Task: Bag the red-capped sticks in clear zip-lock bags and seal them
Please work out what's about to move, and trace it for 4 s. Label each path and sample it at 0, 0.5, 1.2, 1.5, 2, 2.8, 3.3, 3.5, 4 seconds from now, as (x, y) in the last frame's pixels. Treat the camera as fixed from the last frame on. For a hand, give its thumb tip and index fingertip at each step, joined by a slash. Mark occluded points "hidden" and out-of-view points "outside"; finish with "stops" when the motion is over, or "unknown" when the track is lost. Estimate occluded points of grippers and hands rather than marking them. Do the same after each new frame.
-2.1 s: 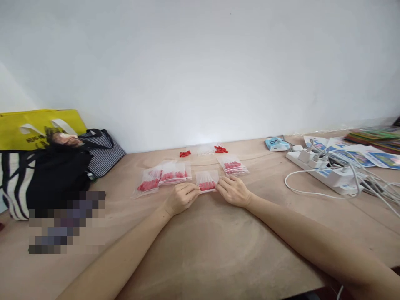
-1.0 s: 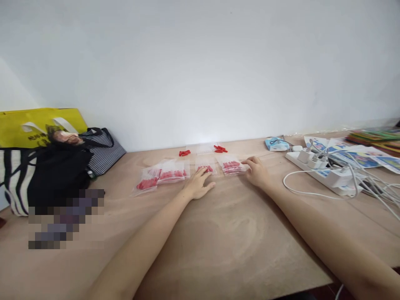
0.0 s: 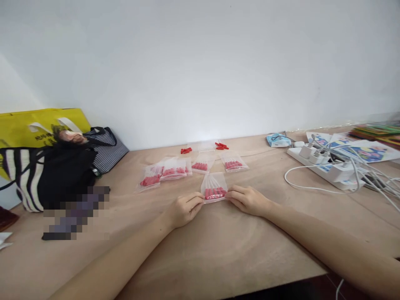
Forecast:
clear zip bag of red-capped sticks: (214, 188) (207, 182) (207, 182) (206, 181) stops
left hand: (202, 203)/(205, 205) (199, 194)/(202, 196) (199, 193)/(201, 195) (198, 192)/(201, 192) (199, 190)/(202, 191) (197, 188)/(201, 187) (207, 190)/(208, 190) stops
right hand: (230, 198)/(226, 200) (218, 191)/(219, 192) (216, 191)/(217, 191) (208, 190)/(211, 192) (210, 190)/(211, 190) (220, 186)/(220, 187) (214, 188)/(215, 190) stops

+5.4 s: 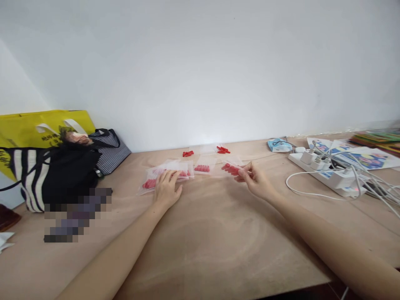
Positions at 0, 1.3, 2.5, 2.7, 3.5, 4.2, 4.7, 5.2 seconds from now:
clear zip bag of red-capped sticks: (230, 168) (217, 165) stops
clear zip bag of red-capped sticks: (174, 172) (210, 189) (211, 188) (211, 189) (210, 188) stops
left hand: (181, 183)/(183, 172) (212, 200)/(218, 198) (204, 199)/(208, 196) (204, 200)/(207, 199) (205, 198)/(209, 198) (209, 200)/(212, 199) stops
right hand: (241, 172)/(243, 174) (225, 205)/(221, 200) (224, 201)/(222, 190) (221, 201)/(222, 197) (223, 197)/(225, 201) (218, 196)/(219, 199) stops

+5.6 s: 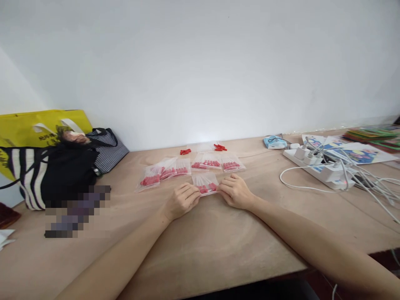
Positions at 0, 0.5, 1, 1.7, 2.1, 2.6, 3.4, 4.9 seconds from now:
clear zip bag of red-capped sticks: (205, 183) (211, 186) (214, 159) stops
clear zip bag of red-capped sticks: (231, 163) (231, 163) (231, 164) (231, 165) (232, 165) (216, 192) (202, 182) (203, 181)
left hand: (200, 196)/(202, 197) (201, 203)/(201, 196) (180, 178)/(182, 173) (183, 179)/(185, 177) (184, 182)/(187, 180) (194, 188)/(197, 186) (194, 195)/(195, 197) (196, 193)/(197, 195)
right hand: (219, 190)/(220, 193) (221, 195)/(225, 195) (219, 154)/(227, 161) (239, 172)/(235, 168) (240, 170)/(233, 167) (224, 195)/(215, 191) (222, 193)/(212, 189) (209, 191)/(210, 192)

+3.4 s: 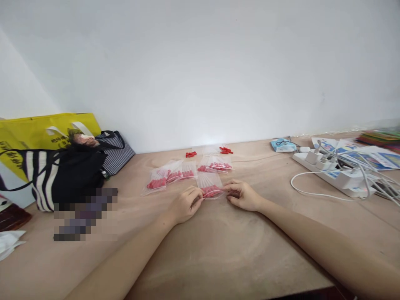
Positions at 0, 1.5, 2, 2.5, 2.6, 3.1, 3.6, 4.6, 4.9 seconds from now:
clear zip bag of red-capped sticks: (210, 186) (212, 185) (211, 185) (212, 185) (212, 185) (214, 186) (220, 189) (241, 165) (241, 165)
clear zip bag of red-capped sticks: (186, 172) (186, 172) (186, 172) (186, 172) (186, 172) (186, 172) (186, 172) (210, 193) (215, 190)
left hand: (201, 199)/(203, 201) (204, 197)/(204, 200) (204, 197)/(208, 197) (206, 198)/(210, 198) (205, 197)/(209, 198) (205, 199)/(207, 201) (203, 196)/(202, 184) (213, 203)/(216, 203) (219, 202)/(221, 196)
right hand: (230, 197)/(220, 193) (217, 196)/(217, 197) (211, 195)/(212, 197) (213, 194)/(213, 198) (215, 194)/(214, 197) (225, 192)/(231, 194) (236, 195)/(232, 196) (244, 179)/(240, 174) (229, 205)/(227, 196)

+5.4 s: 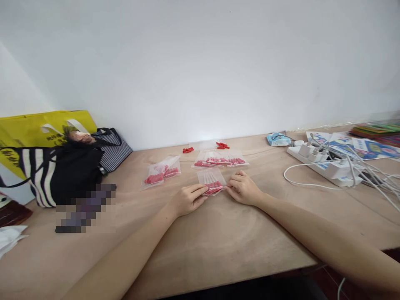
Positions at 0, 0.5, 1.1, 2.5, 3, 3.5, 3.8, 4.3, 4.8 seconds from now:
clear zip bag of red-capped sticks: (212, 182) (214, 180) (214, 180) (211, 177) (208, 177) stops
left hand: (206, 198)/(210, 191) (206, 190)/(210, 189) (204, 191)/(204, 191) (203, 188)/(204, 190) (208, 190)/(211, 189) stops
right hand: (226, 188)/(230, 191) (222, 193)/(226, 189) (228, 186)/(230, 190) (212, 185)/(216, 187) (213, 186)/(215, 188) (220, 184)/(221, 186) (213, 187)/(214, 188) (217, 185)/(218, 187) (216, 184)/(218, 187)

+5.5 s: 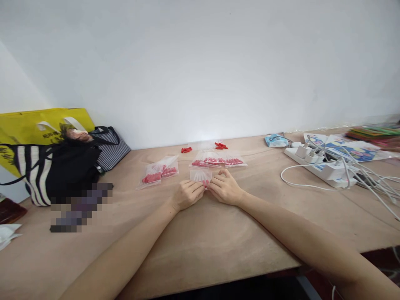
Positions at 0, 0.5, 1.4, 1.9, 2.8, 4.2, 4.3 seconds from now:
clear zip bag of red-capped sticks: (201, 178) (208, 177) (219, 167) (228, 158) stops
clear zip bag of red-capped sticks: (151, 177) (151, 177) (148, 174) (152, 183) (199, 186) stops
left hand: (204, 190)/(205, 190) (198, 188)/(200, 188) (164, 174)/(158, 166) (165, 192)/(154, 183) (200, 200)/(203, 190) (207, 194)/(207, 195) (208, 195)/(208, 195)
right hand: (210, 186)/(211, 189) (217, 184)/(219, 187) (228, 167)/(230, 170) (236, 155)/(237, 156) (216, 192)/(215, 191) (213, 192)/(216, 193) (212, 192)/(215, 193)

